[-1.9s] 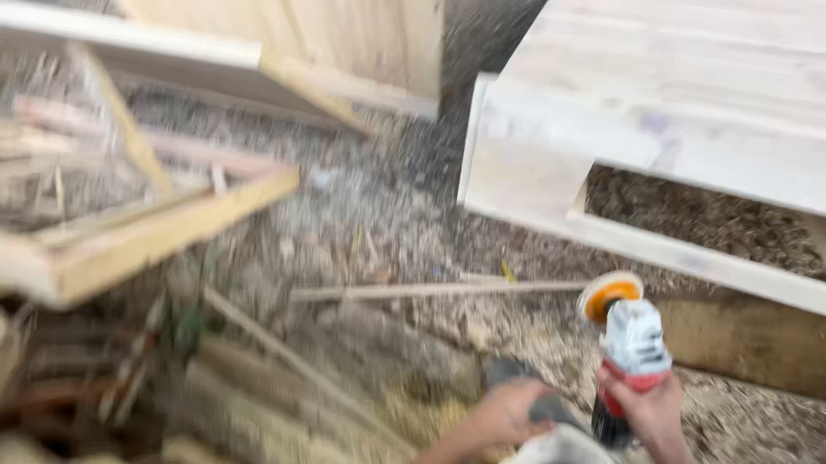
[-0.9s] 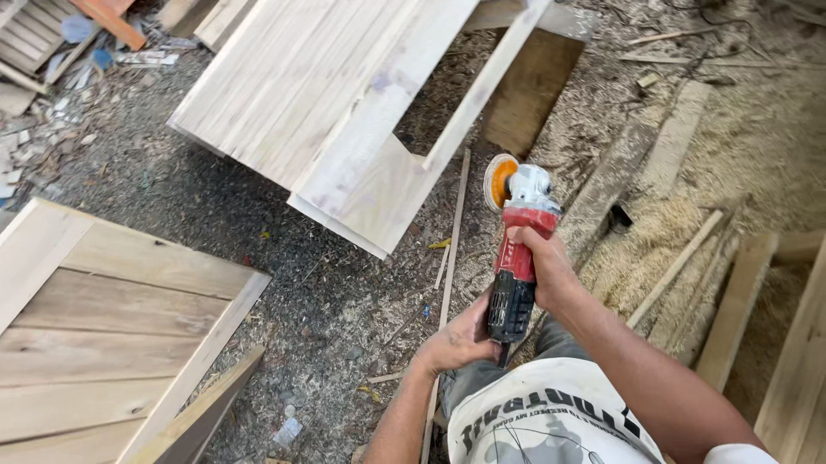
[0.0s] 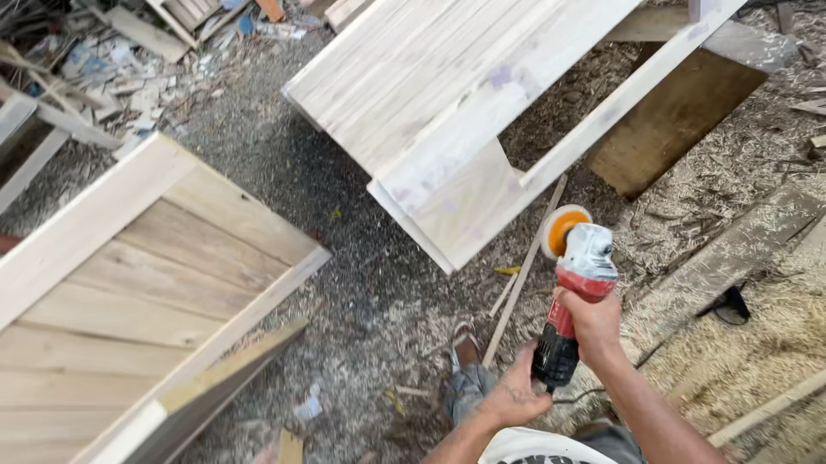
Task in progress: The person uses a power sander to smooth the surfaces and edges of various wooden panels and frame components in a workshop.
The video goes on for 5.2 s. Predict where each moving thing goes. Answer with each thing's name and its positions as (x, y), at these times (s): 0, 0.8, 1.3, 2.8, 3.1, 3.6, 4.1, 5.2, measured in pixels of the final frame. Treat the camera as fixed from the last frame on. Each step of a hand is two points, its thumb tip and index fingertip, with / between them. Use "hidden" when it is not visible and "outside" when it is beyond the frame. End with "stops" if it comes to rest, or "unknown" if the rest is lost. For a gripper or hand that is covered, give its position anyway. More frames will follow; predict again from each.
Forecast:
red and silver angle grinder with orange sanding disc: (580, 289) (506, 135) (515, 132) (453, 180) (468, 181) (454, 189) (473, 172) (493, 141)
left hand: (547, 388)/(539, 332) (539, 184)/(519, 166) (548, 185)/(522, 164) (519, 204)/(494, 187) (526, 210)/(490, 186) (507, 204)/(491, 190) (538, 192)/(510, 174) (542, 181)/(515, 158)
right hand: (561, 288)/(571, 269) (494, 150)/(519, 125) (501, 154)/(526, 130) (457, 202)/(474, 163) (465, 205)/(484, 169) (459, 214)/(476, 171) (474, 198)/(495, 156) (486, 166)/(508, 133)

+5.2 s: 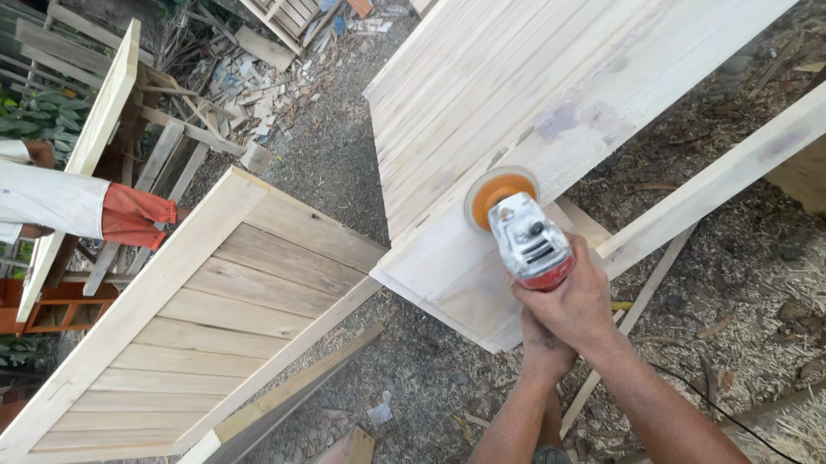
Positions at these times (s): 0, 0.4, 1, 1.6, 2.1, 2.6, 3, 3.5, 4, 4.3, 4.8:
red and silver angle grinder with orange sanding disc: (530, 245) (481, 287) (551, 228) (577, 189) (653, 143) (543, 200) (593, 181) (694, 105) (552, 228) (497, 272) (573, 230)
left hand: (593, 310)/(560, 270) (510, 307)/(544, 284) (620, 298)/(595, 263) (653, 267)/(624, 233) (716, 235)/(682, 201) (649, 267)/(615, 238) (683, 255)/(647, 224) (761, 204)/(721, 175) (641, 293)/(606, 256) (589, 326)/(555, 293) (646, 309)/(616, 270)
right hand: (514, 284)/(552, 237) (482, 325)/(514, 266) (542, 270)/(578, 236) (567, 236)/(606, 192) (635, 184)/(678, 148) (558, 247)/(587, 197) (596, 226)/(631, 177) (681, 149)/(724, 117) (555, 272)/(590, 224) (502, 316)/(531, 260) (560, 280)/(599, 239)

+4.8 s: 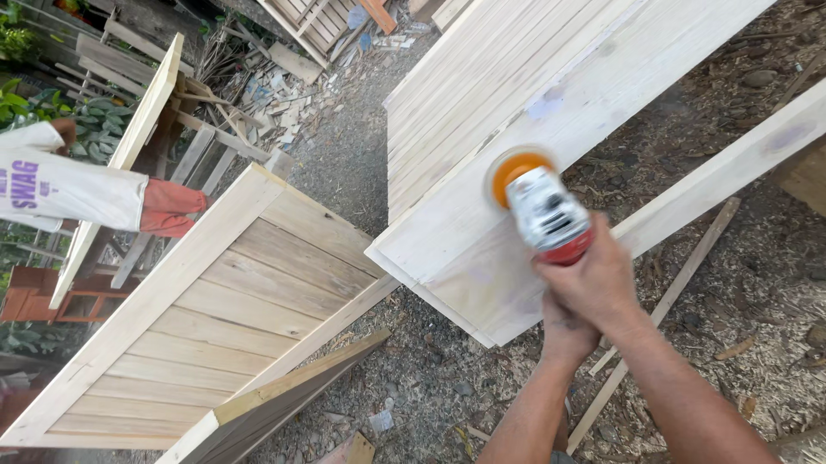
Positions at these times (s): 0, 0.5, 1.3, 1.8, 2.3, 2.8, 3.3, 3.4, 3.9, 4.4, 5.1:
red and silver angle grinder with orange sanding disc: (549, 219) (519, 242) (540, 253) (539, 257) (522, 277) (501, 286) (482, 275) (492, 272) (491, 270) (513, 247) (517, 212)
left hand: (616, 293)/(590, 258) (599, 304)/(567, 270) (612, 321)/(586, 289) (606, 323)/(580, 291) (595, 335)/(568, 302) (577, 342)/(545, 309) (559, 331)/(529, 297) (564, 332)/(533, 295) (565, 328)/(532, 292) (578, 317)/(554, 283) (579, 287)/(555, 250)
right hand: (535, 264)/(572, 226) (511, 287)/(545, 239) (529, 296)/(563, 254) (530, 308)/(562, 258) (512, 315)/(546, 271) (494, 326)/(528, 280) (477, 314)/(511, 267) (481, 310)/(517, 267) (481, 311)/(518, 266) (496, 287)/(536, 249) (500, 256)/(538, 213)

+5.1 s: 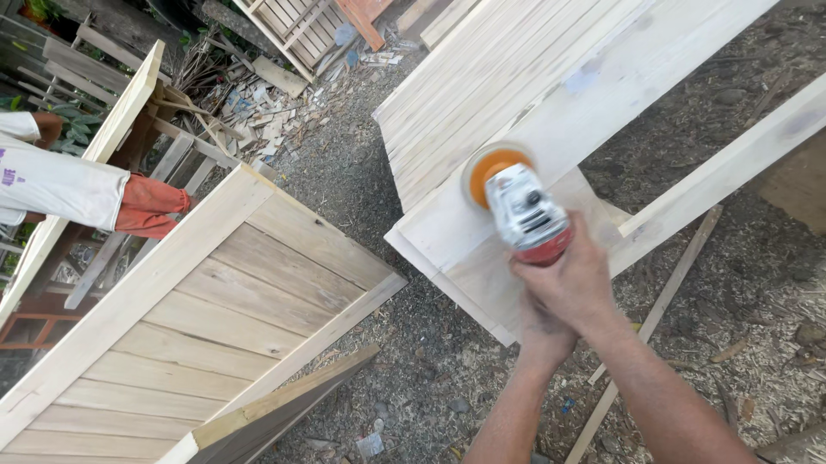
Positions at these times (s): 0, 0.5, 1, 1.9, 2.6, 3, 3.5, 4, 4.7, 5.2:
red and silver angle grinder with orange sanding disc: (527, 217) (501, 239) (538, 231) (495, 259) (526, 273) (518, 264) (524, 293) (517, 312) (485, 358) (556, 321)
left hand: (597, 293)/(568, 255) (584, 307)/(551, 273) (611, 305)/(575, 269) (574, 330)/(544, 298) (585, 348)/(560, 311) (566, 348)/(544, 311) (554, 375)/(532, 333) (557, 394)/(531, 351) (562, 416)/(535, 383) (624, 391)/(596, 353)
right hand: (512, 262)/(550, 216) (500, 284)/(531, 238) (531, 277)/(564, 234) (498, 303)/(531, 257) (514, 319)/(552, 278) (509, 306)/(546, 274) (504, 326)/(540, 304) (501, 352)/(538, 320) (495, 410)/(524, 354) (547, 372)/(583, 331)

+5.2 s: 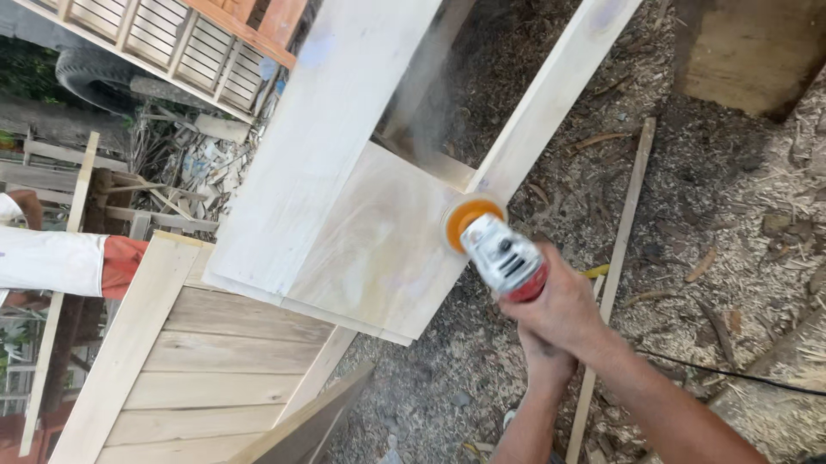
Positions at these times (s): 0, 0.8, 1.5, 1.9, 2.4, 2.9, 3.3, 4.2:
red and silver angle grinder with orange sanding disc: (502, 259) (533, 240) (472, 341) (492, 303) (458, 315) (501, 247) (482, 247) (453, 265)
left hand: (584, 309)/(552, 281) (608, 302)/(572, 270) (546, 362)/(533, 340) (582, 347)/(543, 316) (551, 345)/(512, 321) (565, 309)/(532, 277) (543, 309)/(512, 277) (528, 306)/(500, 283)
right hand: (499, 307)/(528, 260) (523, 283)/(553, 238) (480, 386)/(492, 317) (485, 347)/(512, 294) (461, 360)/(477, 295) (483, 289)/(516, 253) (466, 287)/(494, 250) (448, 307)/(468, 260)

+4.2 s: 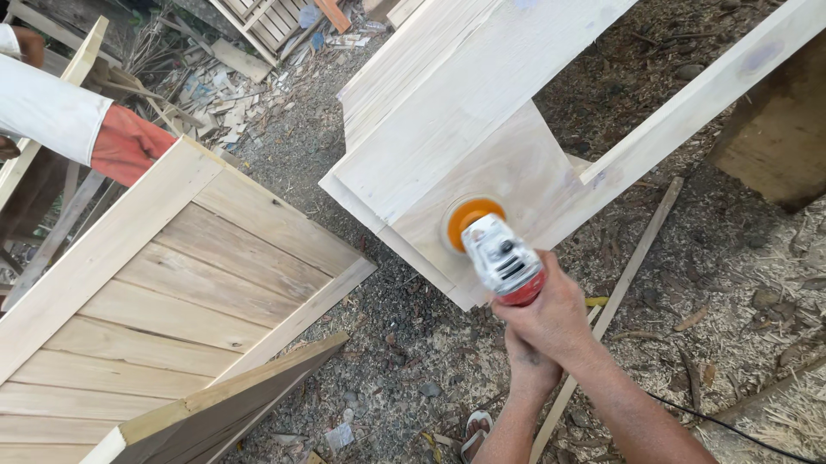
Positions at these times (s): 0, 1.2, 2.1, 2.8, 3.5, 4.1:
red and silver angle grinder with orange sanding disc: (502, 262) (469, 272) (596, 73) (575, 114) (372, 215) (519, 128)
left hand: (571, 322)/(541, 292) (537, 327)/(504, 299) (649, 166)/(607, 137) (647, 174)/(617, 151) (550, 260)/(523, 237) (602, 184)/(546, 160)
right hand: (494, 304)/(525, 260) (458, 309)/(487, 264) (572, 114)/(611, 83) (569, 144)/(599, 108) (416, 258)/(444, 185) (513, 162)/(544, 102)

